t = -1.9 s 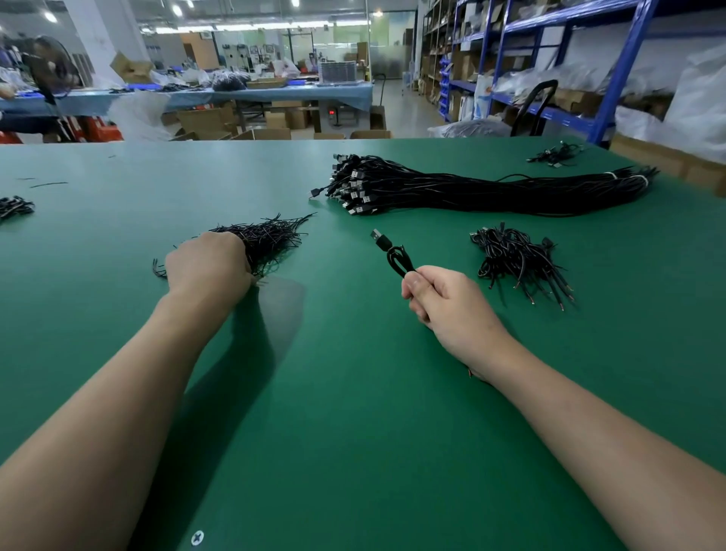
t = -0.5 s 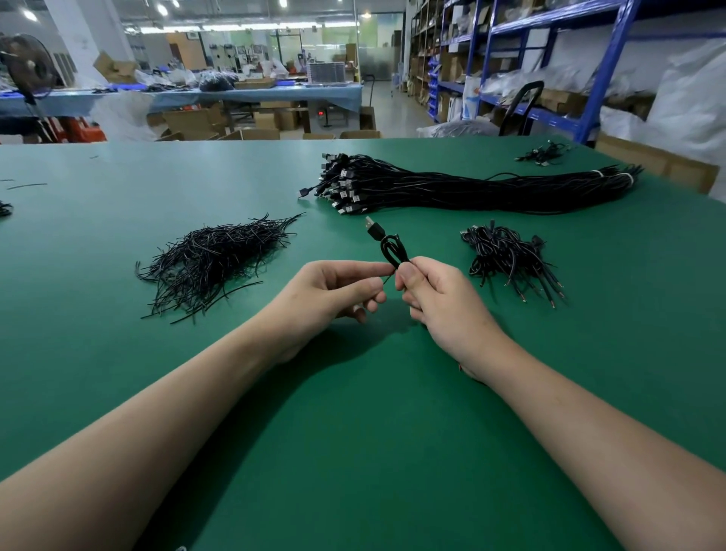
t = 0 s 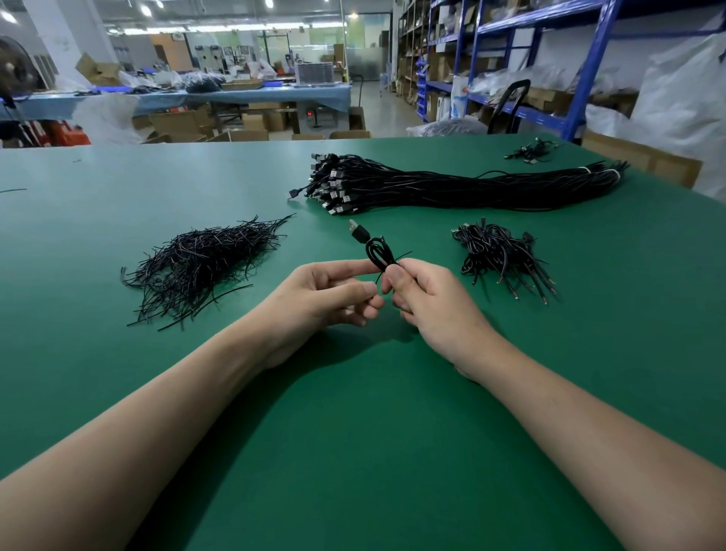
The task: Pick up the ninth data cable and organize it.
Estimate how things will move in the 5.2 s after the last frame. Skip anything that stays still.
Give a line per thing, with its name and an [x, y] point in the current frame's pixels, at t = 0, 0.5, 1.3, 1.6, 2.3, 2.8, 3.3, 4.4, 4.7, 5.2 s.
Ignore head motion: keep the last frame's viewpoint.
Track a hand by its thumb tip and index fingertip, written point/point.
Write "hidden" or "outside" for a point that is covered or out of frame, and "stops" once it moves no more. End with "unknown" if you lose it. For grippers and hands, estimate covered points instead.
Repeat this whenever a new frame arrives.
black USB data cable: [388, 265] [384, 263] [374, 267] [373, 269] [363, 278] [368, 278] [364, 279] [363, 288] [363, 290] [377, 280]
black twist tie: [381, 273] [379, 268] [384, 255] [386, 260] [372, 258] [381, 264] [374, 262] [384, 284] [381, 290] [385, 281]
left hand: [373, 290]/[386, 272] [372, 285]/[386, 264] [368, 271]/[371, 270] [373, 273]/[369, 275] [365, 257]/[357, 274] [370, 262]/[373, 279] [367, 256]/[373, 273] [377, 276]/[378, 284] [379, 285]/[367, 295] [354, 273]/[373, 238]
right hand: [390, 266]/[387, 296] [386, 262]/[379, 292] [370, 272]/[358, 291] [372, 278]/[360, 302] [365, 275]/[343, 297] [368, 272]/[372, 302] [374, 271]/[369, 274] [380, 265]/[373, 306] [377, 292]/[380, 306] [388, 278]/[387, 292]

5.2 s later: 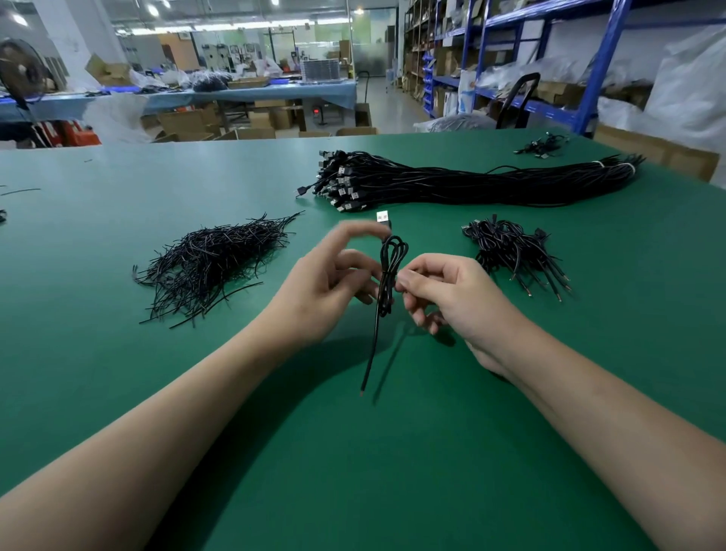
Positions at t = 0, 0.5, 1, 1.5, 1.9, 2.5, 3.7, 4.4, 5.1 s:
black USB data cable: [388, 278] [381, 287] [377, 276] [386, 279] [381, 267] [376, 267] [378, 274] [398, 274] [376, 274]
black twist tie: [396, 279] [390, 285] [389, 273] [395, 276] [392, 265] [390, 270] [390, 268] [407, 266] [385, 269]
left hand: [364, 272]/[384, 237] [376, 286]/[390, 266] [378, 261]/[375, 263] [378, 282]/[389, 257] [382, 254]/[379, 241] [388, 278]/[392, 259] [386, 261]/[382, 280] [395, 284]/[408, 260] [375, 255]/[378, 242]
right hand: [399, 277]/[398, 291] [391, 284]/[393, 300] [392, 274]/[399, 286] [398, 274]/[397, 290] [394, 268]/[396, 279] [393, 271]/[392, 286] [389, 272]/[395, 286] [409, 264]/[406, 278] [390, 267]/[398, 278]

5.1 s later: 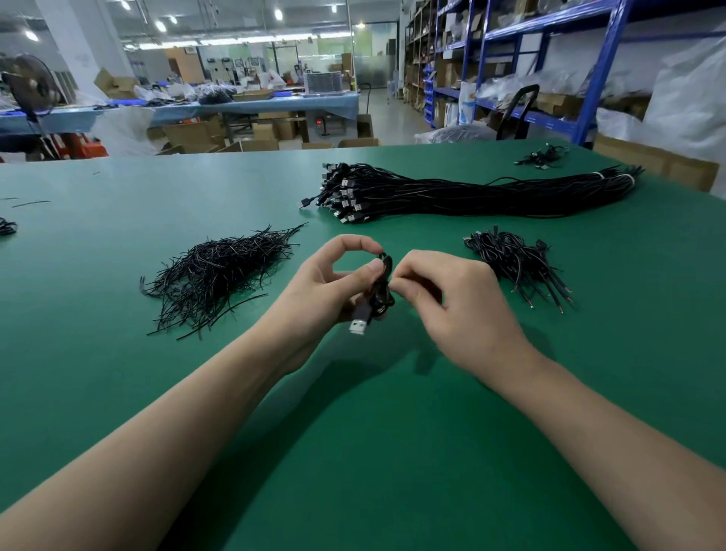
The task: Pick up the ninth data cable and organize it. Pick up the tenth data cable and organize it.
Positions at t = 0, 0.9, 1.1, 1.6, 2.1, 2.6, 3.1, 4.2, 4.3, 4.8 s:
black USB data cable: [380, 286] [386, 273] [378, 266] [478, 215] [502, 246] hidden hidden hidden hidden hidden
black twist tie: [389, 282] [399, 264] [388, 246] hidden hidden hidden hidden hidden hidden hidden
black USB data cable: hidden hidden hidden hidden hidden hidden [446, 204] [365, 144] [365, 154] [411, 225]
left hand: [379, 268]/[382, 255] [391, 264]/[398, 292] [375, 251]/[392, 271] [379, 269]/[405, 284] [382, 272]/[406, 292] [381, 275]/[404, 294] [379, 272]/[401, 292] [352, 267]/[359, 254] [343, 264]/[333, 235] [371, 290]/[385, 274]
right hand: [394, 280]/[402, 290] [401, 262]/[395, 279] [378, 285]/[376, 309] [475, 209]/[489, 245] [491, 226]/[536, 241] [392, 217]/[394, 220] [373, 221]/[370, 220] [251, 115]/[249, 110] [258, 159]/[257, 155] [389, 254]/[383, 291]

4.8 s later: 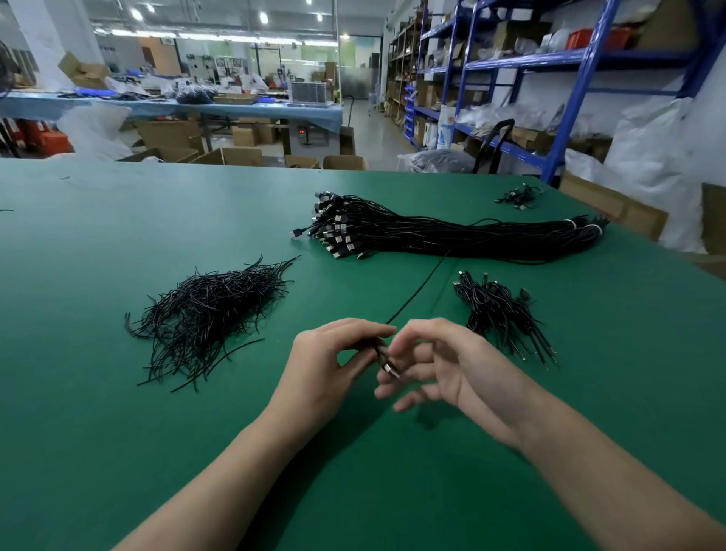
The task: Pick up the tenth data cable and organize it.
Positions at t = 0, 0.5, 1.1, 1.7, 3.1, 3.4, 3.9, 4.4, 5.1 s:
black USB data cable: [417, 292] [426, 296] [426, 298] [443, 302] [415, 302] [414, 269] [425, 308] [412, 328] [435, 328]
left hand: [373, 347]/[389, 334] [366, 353]/[414, 309] [375, 344]/[409, 311] [417, 334]/[430, 334] [413, 284]/[404, 301] [390, 266]/[405, 281] [409, 307]/[406, 320] [394, 292]/[391, 305] [411, 366]/[421, 361]
right hand: [399, 326]/[390, 357] [374, 362]/[366, 375] [405, 348]/[385, 354] [415, 347]/[396, 360] [415, 314]/[421, 348] [418, 280]/[400, 297] [419, 278]/[407, 302] [405, 321]/[389, 359] [442, 284]/[415, 288]

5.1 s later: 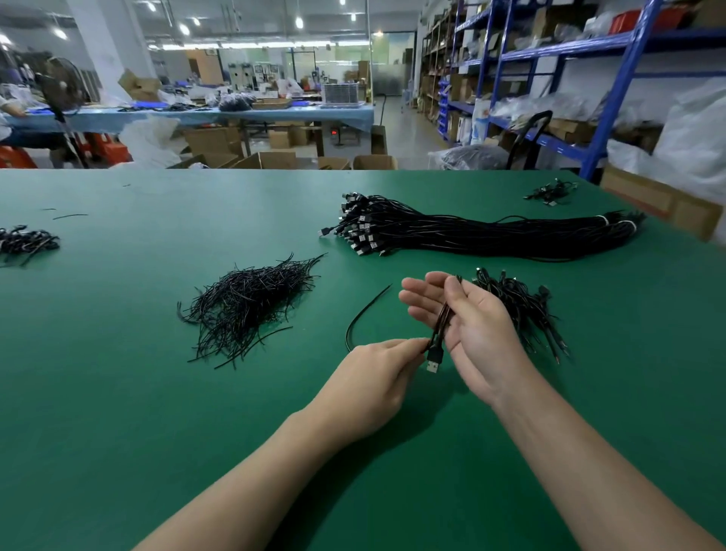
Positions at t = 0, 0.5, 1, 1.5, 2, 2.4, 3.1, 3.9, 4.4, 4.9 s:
black USB data cable: [442, 318] [419, 356] [432, 335] [439, 319] [412, 351] [415, 350] [413, 340] [410, 347] [454, 350] [432, 351]
left hand: [420, 352]/[430, 348] [409, 340]/[394, 335] [389, 318]/[406, 307] [418, 351]/[416, 351] [401, 341]/[391, 339] [391, 332]/[396, 334] [392, 332]/[411, 322] [396, 344]/[401, 349] [328, 294]/[329, 279] [407, 340]/[421, 333]
right hand: [449, 278]/[424, 281] [408, 331]/[413, 363] [424, 316]/[403, 329] [434, 311]/[411, 309] [409, 351]/[403, 378] [407, 347]/[403, 373] [409, 337]/[400, 358] [408, 343]/[409, 369] [439, 321]/[429, 341] [423, 323]/[416, 342]

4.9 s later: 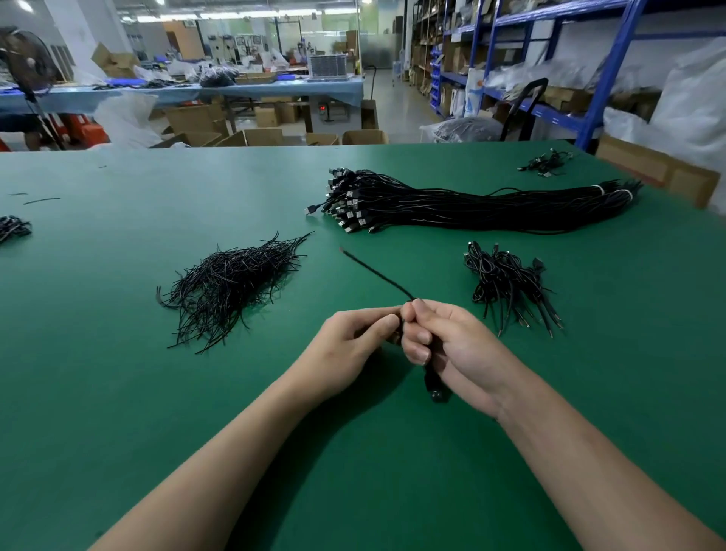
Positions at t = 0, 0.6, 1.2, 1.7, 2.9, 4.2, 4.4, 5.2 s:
black USB data cable: [420, 329] [415, 330] [400, 313] [403, 319] [405, 321] [400, 322] [392, 328] [388, 344]
left hand: [394, 319]/[409, 311] [392, 310]/[402, 317] [384, 313]/[394, 318] [382, 306]/[388, 298] [406, 329]/[410, 329] [387, 329]/[384, 326] [390, 333]/[376, 336] [383, 344]/[365, 357]
right hand: [410, 300]/[403, 320] [407, 300]/[387, 321] [398, 296]/[392, 323] [406, 293]/[406, 328] [394, 310]/[380, 331] [380, 318]/[388, 312] [390, 328]/[400, 336] [379, 351]/[400, 355]

